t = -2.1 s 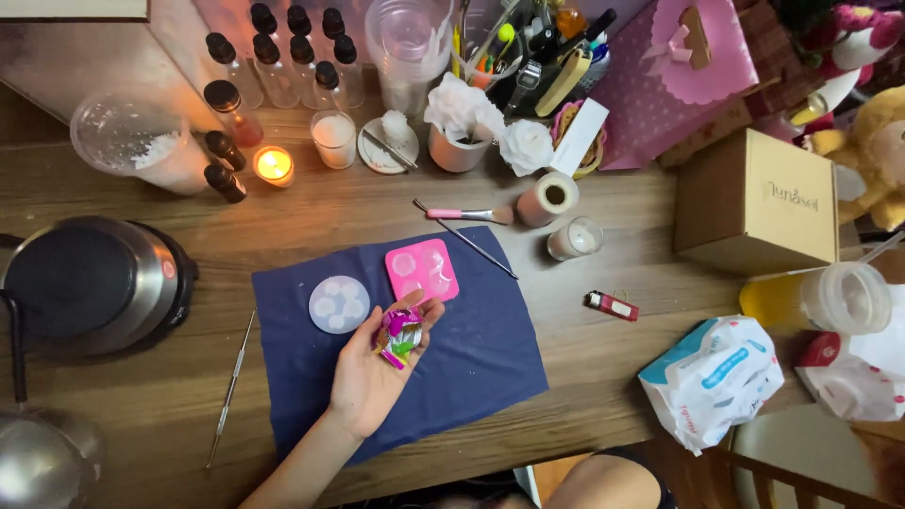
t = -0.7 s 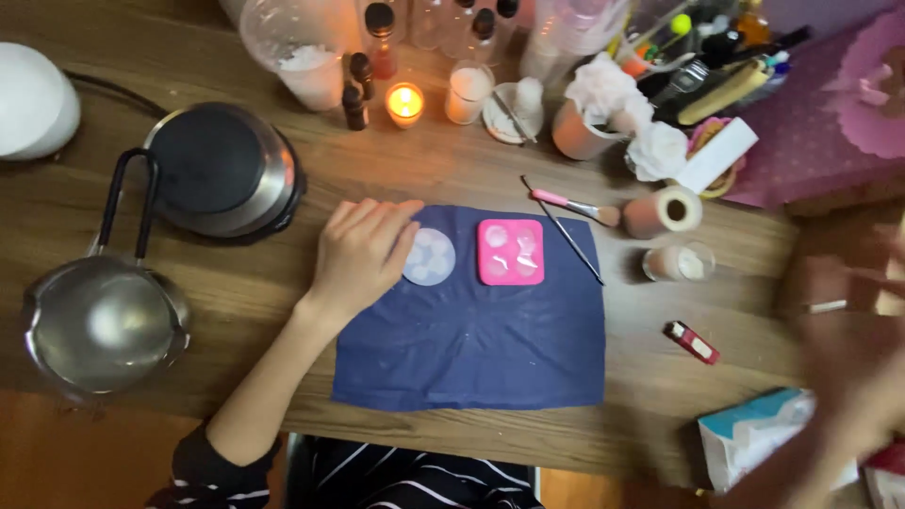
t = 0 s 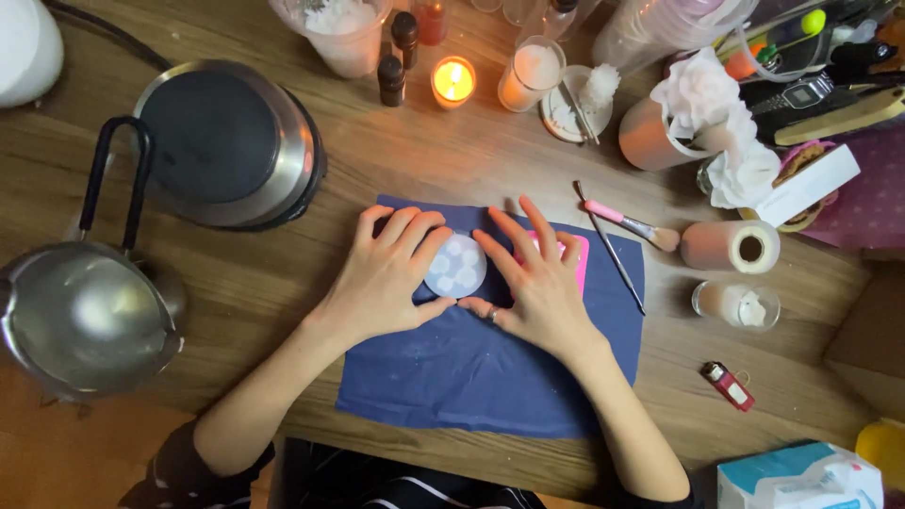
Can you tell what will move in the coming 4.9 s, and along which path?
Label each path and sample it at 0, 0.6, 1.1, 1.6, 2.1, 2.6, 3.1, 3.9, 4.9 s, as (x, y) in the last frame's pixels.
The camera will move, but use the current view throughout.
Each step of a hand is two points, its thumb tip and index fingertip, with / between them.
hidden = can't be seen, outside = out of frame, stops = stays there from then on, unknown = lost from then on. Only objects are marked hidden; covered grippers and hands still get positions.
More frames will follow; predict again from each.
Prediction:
round translucent white silicone mold: (454, 266) (462, 270) (455, 279) (451, 297) (464, 274) (465, 280) (463, 281) (466, 299) (471, 288)
left hand: (446, 294)/(445, 237) (437, 275)/(448, 226) (420, 254)/(443, 229) (435, 257)/(456, 268) (439, 268)/(460, 256) (430, 261)/(460, 250) (435, 263)/(457, 264) (443, 269)/(461, 266) (449, 278)/(461, 257)
right hand: (461, 304)/(479, 235) (486, 310)/(492, 236) (499, 279)/(486, 260) (496, 276)/(479, 277) (510, 268)/(491, 262) (506, 269)/(487, 265) (507, 271)/(489, 274) (500, 273)/(490, 282) (508, 266)/(495, 280)

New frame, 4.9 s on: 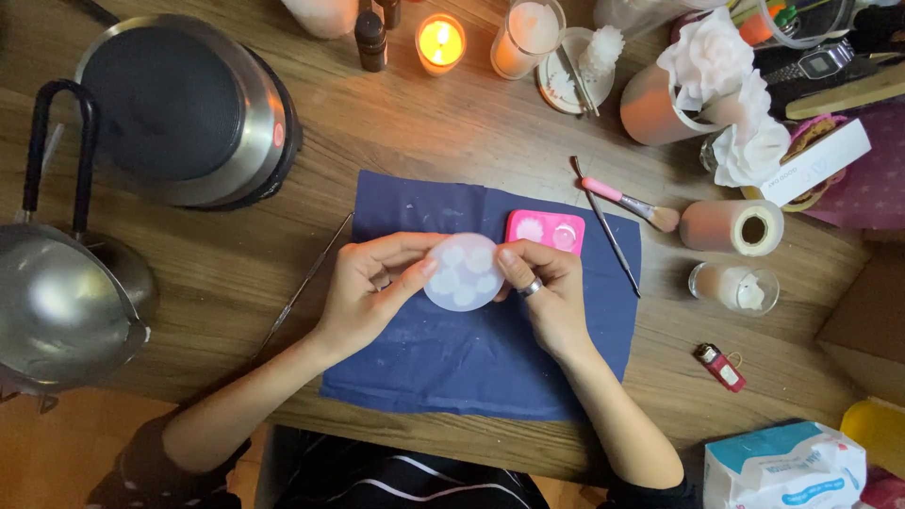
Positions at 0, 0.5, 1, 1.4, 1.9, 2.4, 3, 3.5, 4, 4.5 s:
round translucent white silicone mold: (462, 271) (457, 261) (460, 273) (452, 272) (428, 255) (451, 262) (451, 269) (526, 293) (527, 321) (449, 258)
left hand: (439, 262)/(452, 239) (445, 268)/(446, 229) (452, 285)/(450, 252) (431, 258)/(441, 250) (423, 231)/(428, 217) (423, 239)/(448, 228) (425, 249)/(454, 239) (419, 249)/(435, 253) (424, 248)/(444, 255) (410, 232)/(468, 228)
right hand: (502, 248)/(488, 263) (487, 268)/(480, 253) (468, 289)/(474, 258) (500, 262)/(476, 257) (551, 308)/(572, 212) (505, 336)/(525, 231) (443, 312)/(452, 214) (612, 329)/(496, 218) (571, 373)/(472, 267) (431, 299)/(452, 213)

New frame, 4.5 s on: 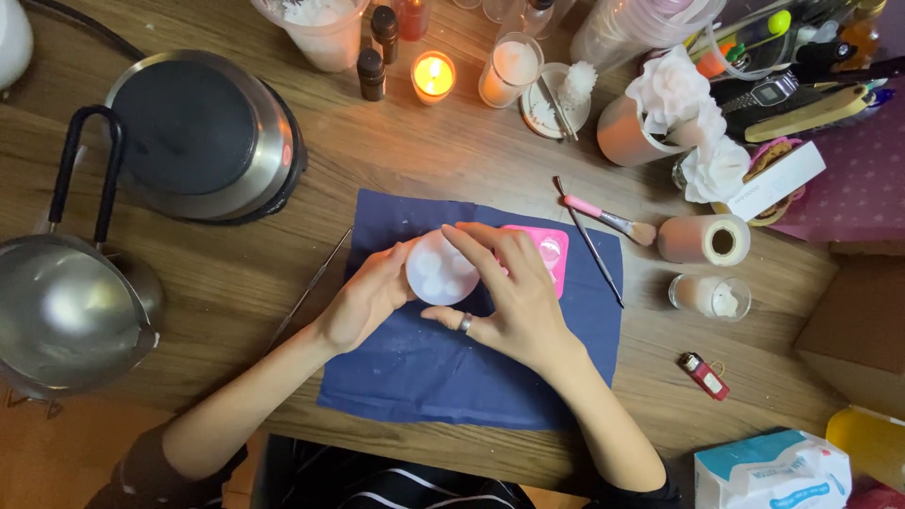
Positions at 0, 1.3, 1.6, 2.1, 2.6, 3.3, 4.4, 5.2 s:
left hand: (407, 243)/(460, 241) (432, 262)/(450, 236) (405, 247)/(427, 209) (410, 257)/(433, 207) (395, 231)/(401, 239) (400, 212)/(392, 228) (265, 259)/(265, 265) (285, 364)/(280, 373)
right hand: (426, 306)/(445, 225) (456, 297)/(462, 227) (447, 325)/(447, 268) (442, 303)/(425, 235) (437, 287)/(442, 215) (480, 265)/(482, 236) (490, 270)/(496, 241) (400, 213)/(408, 206)

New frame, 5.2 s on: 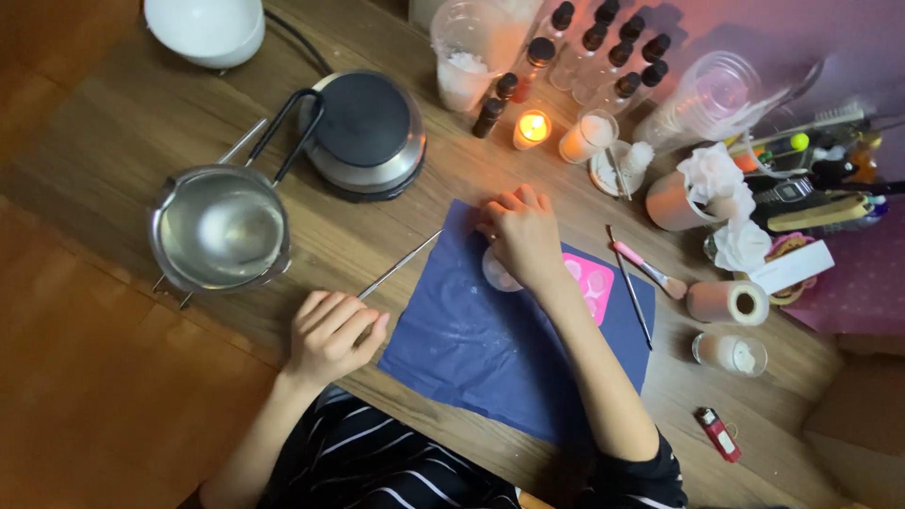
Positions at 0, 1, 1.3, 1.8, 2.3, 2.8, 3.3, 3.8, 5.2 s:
round translucent white silicone mold: (503, 269) (503, 269) (503, 269) (503, 269) (526, 263) (510, 248) (554, 187) (551, 186) (510, 251)
left hand: (385, 313)/(375, 323) (380, 314)/(370, 321) (382, 311)/(383, 318) (521, 244)/(539, 232) (538, 257)/(542, 220) (515, 252)/(519, 216) (559, 202)/(565, 163) (557, 195)/(559, 166) (529, 235)/(526, 229)
right hand: (481, 229)/(491, 224) (231, 228)/(244, 231) (403, 240)/(401, 216) (507, 309)/(536, 232) (521, 286)/(546, 229) (479, 324)/(499, 279) (357, 389)/(323, 386) outside (539, 237)/(539, 234)

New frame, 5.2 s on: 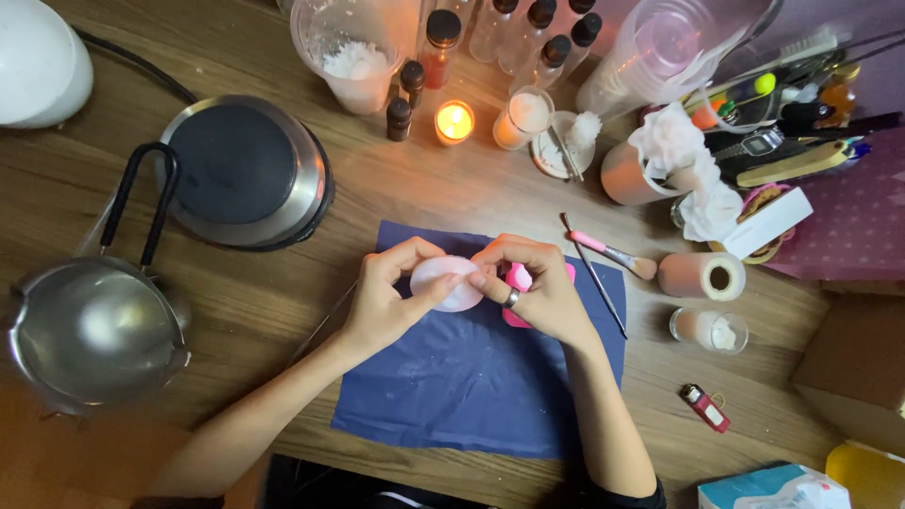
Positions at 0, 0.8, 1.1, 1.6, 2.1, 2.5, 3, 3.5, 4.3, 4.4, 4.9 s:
round translucent white silicone mold: (447, 283) (454, 290) (453, 293) (461, 257) (459, 273) (497, 274) (526, 288) (469, 255) (441, 266) (442, 268) (449, 279)
left hand: (455, 279)/(452, 270) (459, 283)/(458, 276) (447, 262)/(461, 269) (423, 248)/(450, 232) (419, 270)/(454, 251) (429, 267)/(448, 257) (429, 281)/(439, 260) (422, 254)/(477, 234) (456, 273)/(455, 276) (455, 274)/(452, 281) (460, 287)/(461, 284)
right hand: (466, 280)/(467, 276) (474, 281)/(473, 276) (529, 270)/(525, 259) (457, 308)/(482, 208) (446, 315)/(489, 230) (508, 330)/(485, 229) (589, 324)/(496, 251) (458, 304)/(501, 209) (494, 275)/(500, 252) (492, 274)/(493, 262) (491, 281)/(495, 286)

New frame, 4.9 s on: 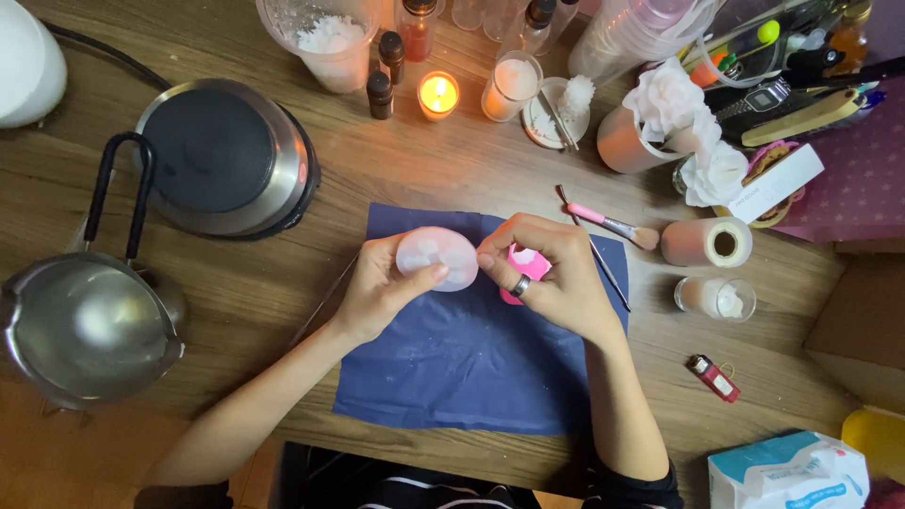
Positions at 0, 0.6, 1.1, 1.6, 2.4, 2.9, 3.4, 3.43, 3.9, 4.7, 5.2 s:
round translucent white silicone mold: (437, 259) (436, 262) (431, 253) (452, 243) (451, 257) (449, 261) (456, 271) (455, 270) (454, 260) (458, 269) (457, 269)
left hand: (447, 266)/(449, 263) (440, 265)/(446, 256) (435, 244)/(433, 208) (461, 283)/(447, 198) (471, 300)/(435, 210) (469, 310)/(446, 219) (471, 316)/(458, 226) (470, 315)/(457, 225) (455, 292)/(455, 217) (456, 297)/(464, 227) (454, 298)/(462, 228)
right hand: (475, 258)/(480, 263) (502, 271)/(521, 290) (507, 315)/(508, 322) (549, 270)/(555, 271) (566, 259)/(574, 242) (527, 275)/(532, 258) (490, 311)/(500, 230) (491, 312)/(501, 230) (537, 286)/(547, 285) (549, 280)/(565, 273) (545, 286)/(563, 274)

